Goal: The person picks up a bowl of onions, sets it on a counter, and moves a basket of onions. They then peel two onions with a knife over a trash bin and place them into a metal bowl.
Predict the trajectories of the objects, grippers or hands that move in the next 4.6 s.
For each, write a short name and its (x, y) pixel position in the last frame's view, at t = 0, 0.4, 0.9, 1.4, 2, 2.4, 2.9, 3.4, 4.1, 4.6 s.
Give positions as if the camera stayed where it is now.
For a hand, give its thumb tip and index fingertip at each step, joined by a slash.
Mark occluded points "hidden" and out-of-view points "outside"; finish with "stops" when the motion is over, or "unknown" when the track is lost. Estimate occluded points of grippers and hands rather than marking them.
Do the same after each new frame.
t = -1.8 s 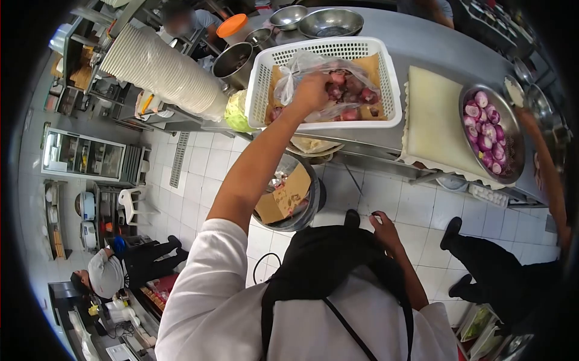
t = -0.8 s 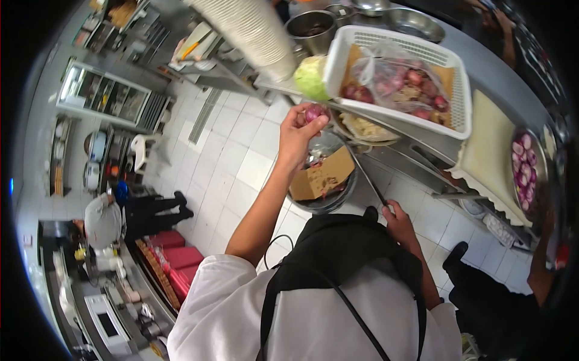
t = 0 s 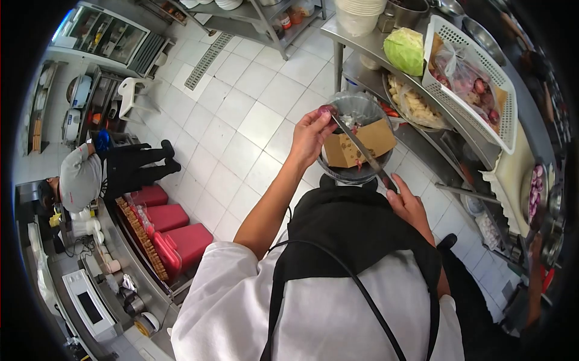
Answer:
long knife with orange handle: (370, 160) (371, 152) (364, 145) (366, 138) (358, 135) (357, 135) (354, 132) (362, 126) (347, 119) (344, 119)
whole red onion: (327, 112) (328, 117) (336, 142) (343, 140) (340, 131) (343, 131) (345, 134) (350, 138) (351, 127) (348, 127)
left hand: (324, 113)/(330, 109) (327, 116)/(330, 111) (340, 134)/(341, 128) (339, 141)/(338, 130) (332, 127)/(340, 123) (339, 126)/(343, 121) (343, 132)/(343, 124) (348, 139)/(348, 129) (352, 131)/(353, 118) (349, 132)/(350, 123)
right hand: (391, 194)/(394, 178) (398, 182)/(399, 163) (384, 160)/(383, 145) (377, 142)/(368, 145) (376, 151)/(373, 144) (377, 152)/(376, 144) (370, 149)/(372, 139) (367, 126)/(359, 135) (368, 141)/(366, 127) (368, 142)/(366, 126)

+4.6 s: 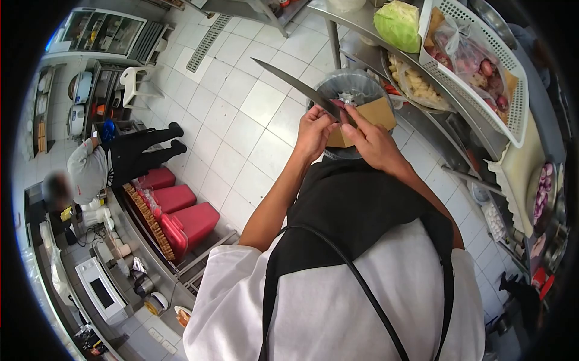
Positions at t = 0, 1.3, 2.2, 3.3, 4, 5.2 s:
long knife with orange handle: (323, 103) (345, 102) (325, 100) (323, 104) (321, 108) (340, 102)
left hand: (332, 115)/(333, 105) (325, 117)/(326, 104) (333, 118)/(324, 101) (332, 121)/(326, 107) (329, 124)/(331, 107) (319, 116)/(325, 108)
right hand: (347, 127)/(349, 109) (353, 105)/(350, 100) (343, 120)/(345, 106) (342, 124)/(342, 109) (342, 129)/(345, 111) (350, 113)/(348, 105)

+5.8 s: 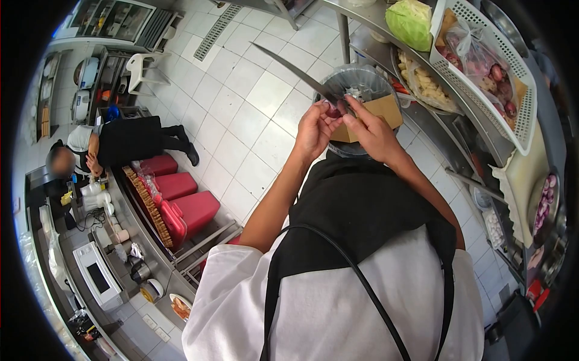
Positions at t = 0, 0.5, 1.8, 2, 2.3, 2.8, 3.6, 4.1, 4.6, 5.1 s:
long knife with orange handle: (325, 93) (320, 97) (343, 93) (341, 92) (362, 92) (352, 96) (361, 90) (353, 95) (350, 92) (351, 89)
left hand: (324, 105)/(330, 102) (324, 105)/(330, 105) (332, 119)/(333, 101) (333, 109)/(332, 98) (332, 111)/(333, 99) (334, 101)/(335, 94) (328, 104)/(332, 95) (336, 101)/(336, 92) (340, 102)/(338, 92) (334, 103)/(336, 92)
right hand: (349, 117)/(351, 99) (347, 123)/(348, 100) (355, 108)/(350, 105) (356, 109)/(349, 105) (368, 102)/(362, 101) (363, 99)/(361, 122) (370, 96)/(364, 112) (365, 101)/(359, 119) (361, 105)/(352, 104) (360, 104)/(353, 100)

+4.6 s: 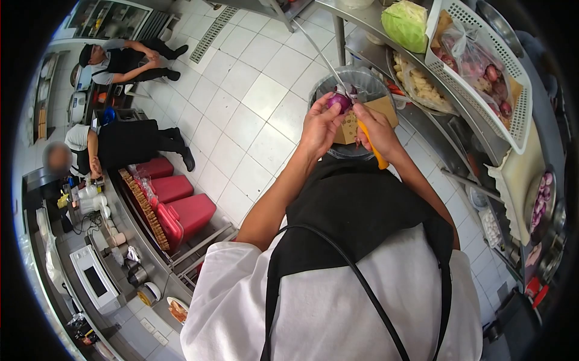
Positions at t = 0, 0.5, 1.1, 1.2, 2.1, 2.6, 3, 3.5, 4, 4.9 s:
long knife with orange handle: (346, 94) (347, 90) (340, 93) (343, 87) (370, 118) (420, 160) (450, 182) (459, 188) (455, 184) (446, 178)
whole red onion: (338, 103) (336, 105) (335, 104) (335, 105) (304, 130) (421, 141) (529, 205) hidden hidden hidden
left hand: (336, 104)/(334, 94) (330, 104)/(332, 94) (335, 106)/(336, 94) (335, 107)/(337, 94) (301, 121)/(305, 120) (425, 137)/(428, 134) (536, 213)/(531, 202) (547, 173)/(545, 166) (482, 79)/(481, 73) (502, 122)/(506, 126)
right hand: (357, 106)/(348, 106) (356, 105)/(349, 102) (351, 108)/(352, 101) (354, 104)/(351, 101) (373, 123)/(376, 126) (419, 176)/(421, 173) (448, 198)/(446, 194) (458, 206)/(452, 205) (456, 197)/(452, 194) (449, 194)/(446, 189)

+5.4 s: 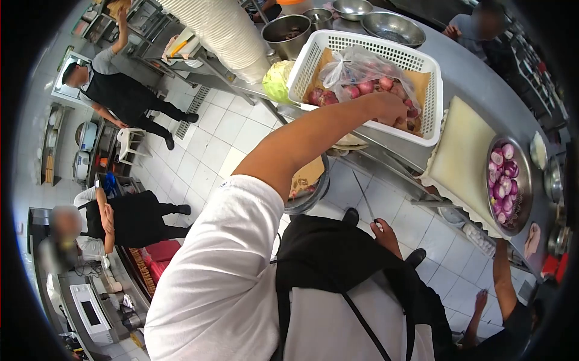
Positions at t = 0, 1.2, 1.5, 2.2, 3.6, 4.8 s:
long knife with orange handle: (370, 208) (343, 205) (347, 202) (278, 177) (250, 170) (237, 165)
red onion with cut end: hidden hidden hidden (230, 141) (244, 168) (238, 173)
left hand: (389, 124)/(399, 124) (323, 92)/(322, 89) (321, 92)/(319, 88) (229, 142)/(231, 136) (244, 169)/(244, 164) (237, 176)/(237, 165)
right hand: (373, 224)/(375, 222) (342, 217)/(348, 213) (350, 216)/(355, 212) (287, 201)/(299, 193) (263, 188)/(272, 171) (242, 173)/(248, 173)

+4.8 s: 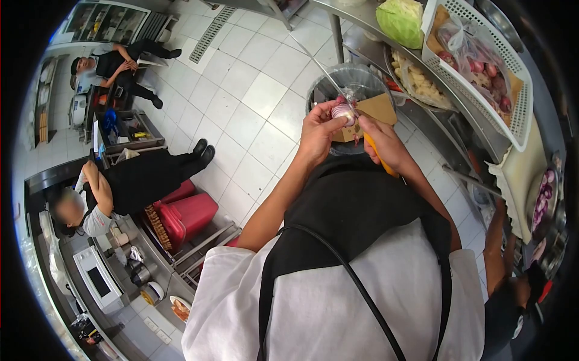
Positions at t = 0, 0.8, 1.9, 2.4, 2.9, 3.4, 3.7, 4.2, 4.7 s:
long knife with orange handle: (347, 103) (338, 99) (356, 101) (354, 91) (357, 89) (337, 96) (334, 93) (334, 95) (340, 91)
red onion with cut end: (343, 114) (343, 116) (341, 117) (338, 112) (326, 106) (329, 102) (325, 103) (327, 103) (326, 108)
left hand: (344, 118)/(340, 102) (347, 120)/(340, 107) (344, 114)/(342, 107) (333, 104)/(337, 102) (319, 102)/(322, 101) (328, 100)/(321, 97) (330, 100)/(322, 97) (322, 99)/(321, 97) (323, 108)/(325, 97)
right hand: (364, 118)/(354, 116) (357, 124)/(357, 112) (365, 112)/(356, 123) (363, 99)/(358, 115) (362, 91)/(355, 102) (345, 102)/(343, 103) (344, 104)/(345, 100) (342, 103)/(337, 103) (348, 99)/(342, 100)

